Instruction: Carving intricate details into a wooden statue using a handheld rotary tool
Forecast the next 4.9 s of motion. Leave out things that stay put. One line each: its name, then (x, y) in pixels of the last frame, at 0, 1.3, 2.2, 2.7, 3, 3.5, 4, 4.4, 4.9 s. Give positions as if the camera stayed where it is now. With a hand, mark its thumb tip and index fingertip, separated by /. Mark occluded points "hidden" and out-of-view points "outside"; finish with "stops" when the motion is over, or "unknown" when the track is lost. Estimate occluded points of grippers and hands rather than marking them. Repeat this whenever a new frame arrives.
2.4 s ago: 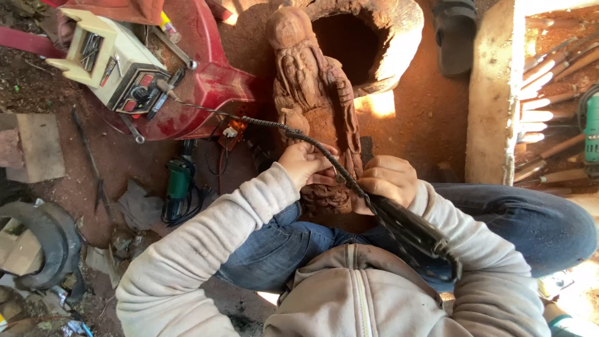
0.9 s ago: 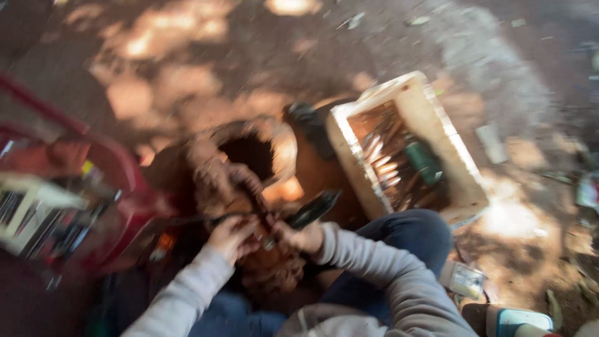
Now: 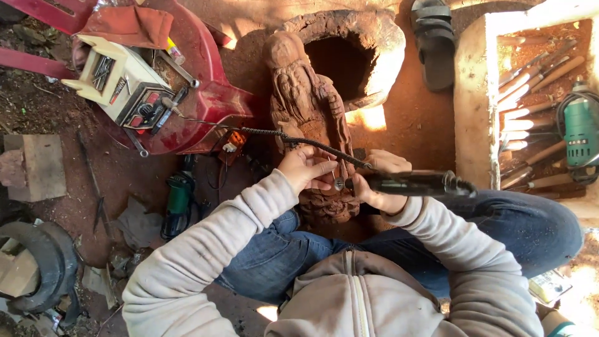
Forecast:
black rotary tool handpiece: (404, 183) (412, 167) (409, 185) (401, 198) (407, 181) (401, 218) (408, 182) (406, 177) (410, 165)
right hand: (351, 172)/(361, 179) (353, 161)/(362, 176) (351, 176)/(357, 181) (347, 179)/(356, 183) (352, 171)/(362, 176) (347, 187)/(355, 189) (353, 173)/(363, 177) (351, 171)/(358, 176) (353, 159)/(360, 171)

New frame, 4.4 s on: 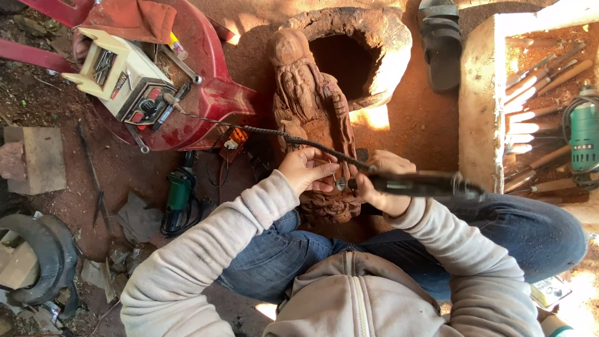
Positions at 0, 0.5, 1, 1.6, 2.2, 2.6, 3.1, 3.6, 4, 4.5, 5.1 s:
black rotary tool handpiece: (412, 183) (416, 171) (409, 176) (403, 201) (416, 187) (409, 192) (410, 172) (403, 177) (403, 176) (417, 191) (407, 228)
right hand: (356, 175)/(363, 180) (359, 163)/(365, 175) (351, 167)/(362, 179) (351, 184)/(357, 190) (360, 176)/(371, 183) (351, 181)/(360, 186) (351, 165)/(360, 175) (346, 169)/(360, 181) (347, 169)/(360, 180) (359, 176)/(368, 182) (347, 196)/(358, 197)

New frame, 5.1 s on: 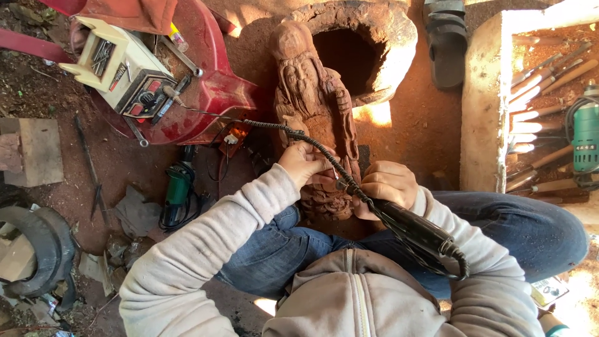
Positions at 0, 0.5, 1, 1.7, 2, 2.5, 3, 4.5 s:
black rotary tool handpiece: (410, 227) (410, 218) (416, 215) (413, 192) (414, 167) (412, 228) (418, 163) (417, 184)
right hand: (349, 194)/(361, 195) (357, 191)/(361, 189) (360, 189)/(364, 190) (359, 178)/(367, 187) (362, 162)/(369, 175) (354, 195)/(362, 198) (364, 165)/(371, 173) (360, 175)/(366, 181)

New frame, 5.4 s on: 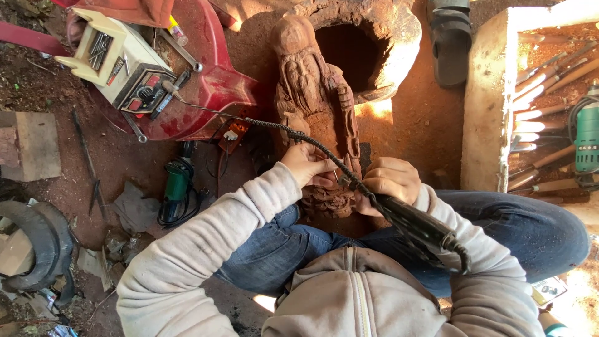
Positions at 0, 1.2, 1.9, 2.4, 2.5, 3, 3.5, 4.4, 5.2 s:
black rotary tool handpiece: (410, 221) (419, 151) (363, 150) (389, 177) (387, 175) (377, 163) (363, 157) (326, 221) (317, 210)
small grinding disc bit: (343, 182) (351, 179) (345, 215) (349, 235) (349, 233) (355, 224) (379, 222) (370, 248) (341, 198)
left hand: (335, 163)/(327, 158) (339, 163)/(333, 158) (175, 102)/(176, 99) (145, 82)/(166, 77) (145, 80)/(166, 76) (142, 82)/(161, 79) (139, 78)/(156, 73) (315, 231)/(307, 204) (325, 220)/(321, 206)
right hand: (354, 189)/(360, 188) (366, 156)/(372, 169) (340, 177)/(349, 184) (346, 203)/(359, 213) (346, 203)/(359, 214) (349, 191)/(362, 198) (357, 186)/(358, 181) (330, 242)/(331, 237) (308, 220)/(317, 233)

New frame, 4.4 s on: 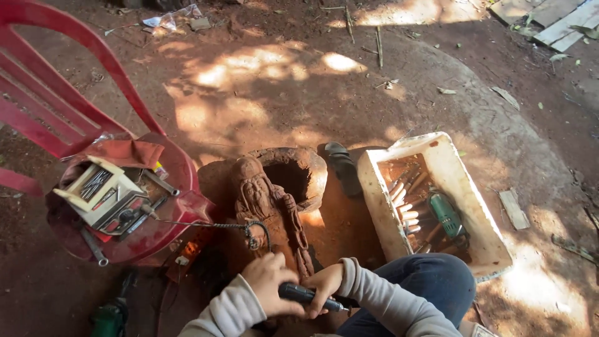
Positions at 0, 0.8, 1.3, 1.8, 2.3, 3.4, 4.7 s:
black rotary tool handpiece: (307, 296) (299, 282) (309, 282) (302, 290) (298, 275) (297, 303) (306, 283)
small grinding disc bit: (348, 310) (320, 250) (320, 249) (299, 255) (296, 249) (175, 238) (152, 228)
left hand: (300, 307)/(287, 285) (303, 303)/(297, 291) (282, 328)/(297, 316) (315, 312)/(309, 313) (313, 298)/(303, 292) (185, 241)/(180, 239) (279, 282)/(278, 276)
right hand: (315, 314)/(314, 315) (300, 272)/(308, 287) (304, 265)/(316, 280) (294, 297)/(307, 303) (281, 280)/(292, 288) (279, 309)/(290, 313) (283, 279)/(289, 281)

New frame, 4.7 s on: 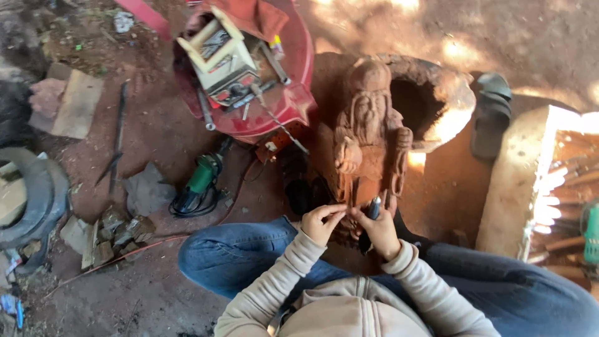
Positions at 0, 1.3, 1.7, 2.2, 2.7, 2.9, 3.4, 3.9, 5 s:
black rotary tool handpiece: (370, 225) (358, 226) (355, 225) (354, 224) (354, 226) (355, 227) (373, 222) (377, 238) (567, 261)
thin metal carving bit: hidden (350, 201) (349, 202) (349, 203) (350, 207) (352, 208) (400, 200) (405, 216) hidden
left hand: (344, 210)/(346, 204) (351, 203)/(350, 190) (352, 204)/(351, 192) (352, 205)/(351, 194) (350, 204)/(354, 198) (351, 205)/(355, 203) (373, 240)/(363, 225) (368, 273)/(351, 267) (311, 200)/(312, 192)
right hand: (349, 209)/(354, 214) (340, 227)/(347, 231) (338, 227)/(347, 231) (337, 227)/(346, 232) (338, 228)/(342, 233) (338, 227)/(344, 235) (370, 205)/(359, 216) (372, 238)/(377, 249) outside

